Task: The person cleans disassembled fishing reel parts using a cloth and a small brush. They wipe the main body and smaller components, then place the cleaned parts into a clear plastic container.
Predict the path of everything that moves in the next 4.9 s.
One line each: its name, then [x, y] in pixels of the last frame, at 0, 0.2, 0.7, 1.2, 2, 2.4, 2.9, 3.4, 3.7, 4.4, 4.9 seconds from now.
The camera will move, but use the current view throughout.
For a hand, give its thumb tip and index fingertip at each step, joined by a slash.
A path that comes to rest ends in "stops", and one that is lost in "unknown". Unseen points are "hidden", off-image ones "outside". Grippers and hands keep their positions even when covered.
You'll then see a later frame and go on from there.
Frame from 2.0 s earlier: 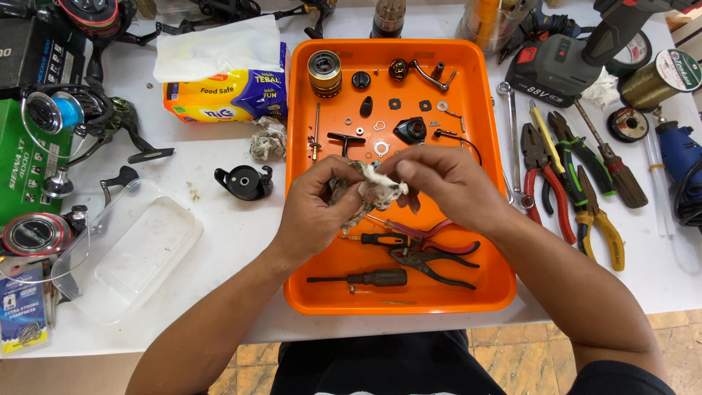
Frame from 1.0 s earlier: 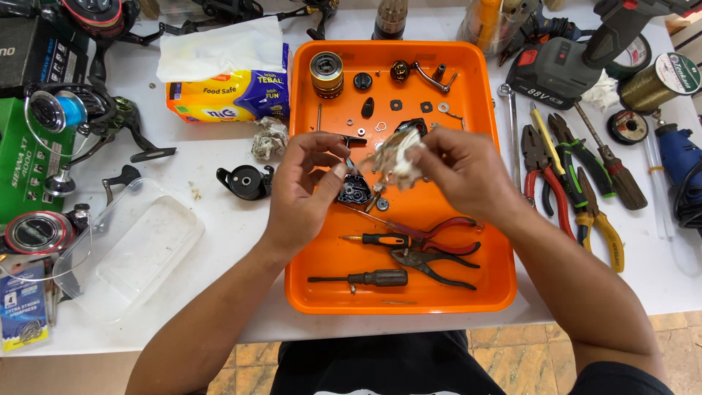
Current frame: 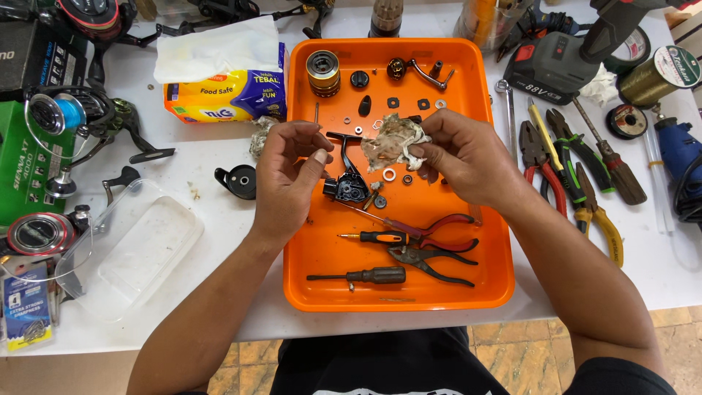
stained crumpled white tissue: [395, 143] [401, 148] [394, 159] [375, 203] [375, 207] [373, 208] [328, 174] [330, 158] [307, 145] [346, 168] [361, 178]
small flat metal washer: hidden hidden hidden hidden hidden hidden [397, 152] [415, 134] [417, 132] [386, 163] hidden
left hand: [320, 151]/[316, 132] [322, 152]/[318, 133] [328, 156]/[323, 136] [381, 201]/[371, 185] [373, 193]/[372, 201] [375, 197]/[369, 198] [323, 150]/[321, 166] [323, 149]/[319, 157] [290, 131]/[298, 135] [346, 167]/[345, 164] [349, 163]/[367, 186]
right hand: [416, 150]/[418, 149] [415, 145]/[418, 153] [404, 161]/[408, 165] [383, 202]/[387, 200] [388, 191]/[379, 186] [382, 199]/[375, 190] [409, 156]/[397, 147] [426, 137]/[415, 126] [427, 137]/[416, 126] [396, 166]/[385, 156] [377, 186]/[370, 171]

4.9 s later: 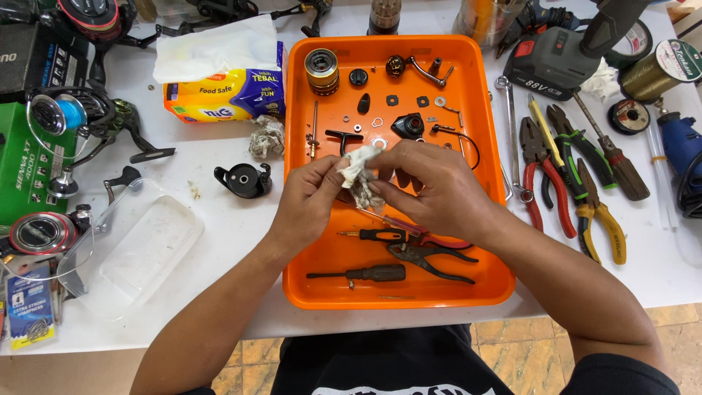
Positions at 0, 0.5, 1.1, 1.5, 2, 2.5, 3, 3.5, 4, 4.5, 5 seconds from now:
stained crumpled white tissue: [360, 176] [368, 185] [242, 112] [181, 126] [193, 162] [196, 168] stops
small flat metal washer: hidden hidden [419, 76] [417, 82] [415, 89] [413, 95] stops
red-handled screwdriver: [383, 218] [383, 218] [383, 218] [383, 218] [383, 218] [383, 218] [371, 226] [447, 194] [518, 165] [517, 161] [533, 169]
small black and orange screwdriver: [374, 235] [374, 235] [374, 235] [374, 235] [374, 235] [374, 235] [370, 239] [380, 218] [389, 214] [396, 216] [477, 208]
left hand: [346, 160]/[364, 183] [365, 172]/[363, 196] [227, 105]/[212, 104] [163, 115]/[161, 107] [211, 155]/[187, 143] [199, 268]/[175, 251] [343, 257]/[345, 244] [361, 254]/[369, 231] [366, 220]/[379, 203] [392, 218]/[385, 212] [471, 195]/[460, 201]
right hand: [375, 183]/[367, 168] [375, 180]/[371, 176] [424, 78]/[421, 83] [412, 84]/[421, 89] [399, 89]/[397, 79] [392, 220]/[390, 198] [385, 227]/[385, 225] [509, 170]/[512, 156] [507, 162]/[514, 157] [512, 156]/[529, 142] [481, 219]/[493, 208]

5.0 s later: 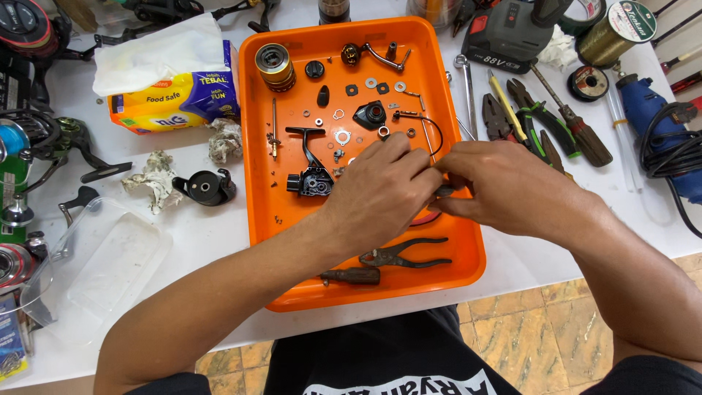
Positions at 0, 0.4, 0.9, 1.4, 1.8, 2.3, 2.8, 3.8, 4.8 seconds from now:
small black and orange screwdriver: [438, 191] [486, 115] [481, 127] [483, 134] stops
red-handled needle-nose pliers: [419, 218] [419, 218] [401, 216] [396, 212] [506, 106] [500, 128] stops
thin orange-handled screwdriver: [428, 143] [428, 143] [428, 143] [428, 143] [428, 143] [434, 164] [429, 177] [487, 102] [490, 106]
dark metal slip-joint pliers: [399, 255] [399, 255] [399, 255] [399, 255] [399, 255] [399, 255] [399, 255] [399, 255] [406, 233]
brown-handled screwdriver: [339, 275] [339, 275] [339, 275] [339, 275] [339, 275] [339, 275] [339, 275] [342, 275] [327, 212]
left hand: [429, 179]/[419, 186] [408, 221]/[391, 199] [385, 231]/[375, 216] [376, 218]/[376, 197] [415, 211]/[409, 195] [417, 169]/[414, 157] [413, 156]/[410, 152] [337, 284]/[330, 268] [321, 229]/[320, 213]
right hand: [445, 201]/[456, 189] [478, 143]/[507, 151] [478, 137]/[503, 128] [401, 235]/[405, 199] [491, 122]/[529, 110] [444, 185]/[456, 177] [444, 195]/[454, 197] [474, 124]/[506, 118] [412, 245]/[406, 252]

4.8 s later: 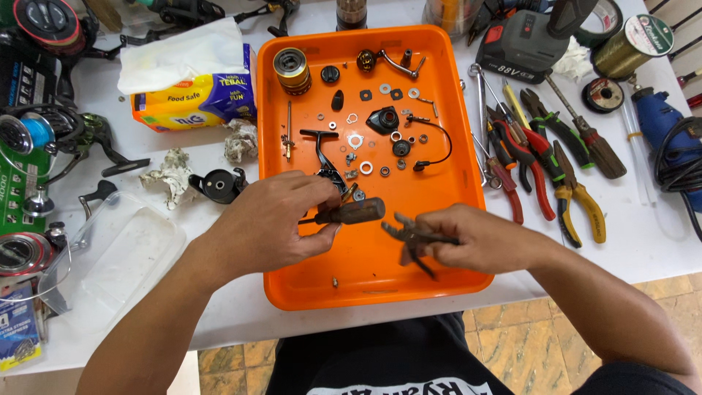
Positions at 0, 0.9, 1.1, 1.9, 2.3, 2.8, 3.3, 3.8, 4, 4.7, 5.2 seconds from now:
dark metal slip-joint pliers: [418, 238] [548, 116] [542, 122] stops
brown-handled screwdriver: [341, 214] [408, 200] [437, 186] [551, 118] [549, 120] [547, 123] stops
clear plastic container: [115, 261] [115, 261] [115, 261] [115, 261] [115, 261] [124, 274] [162, 276] [306, 222] [365, 242] [385, 240] [380, 246]
left hand: [334, 231]/[333, 215] [396, 199]/[403, 196] [415, 174]/[425, 183] [384, 236]/[370, 228] [224, 224]/[201, 218] [155, 280]/[151, 283] [215, 330]/[215, 325] [309, 273]/[322, 281] [366, 288]/[383, 289] [428, 299]/[398, 276] [407, 316]/[371, 283]
right hand: [423, 250]/[417, 257] [539, 121]/[571, 106] [479, 167]/[480, 162] [541, 124]/[564, 118] [538, 114]/[567, 110] [497, 127]/[520, 110] [353, 271]/[331, 273] [422, 243]/[413, 249] [496, 166]/[491, 148] [525, 131]/[533, 131] [427, 224]/[432, 210]

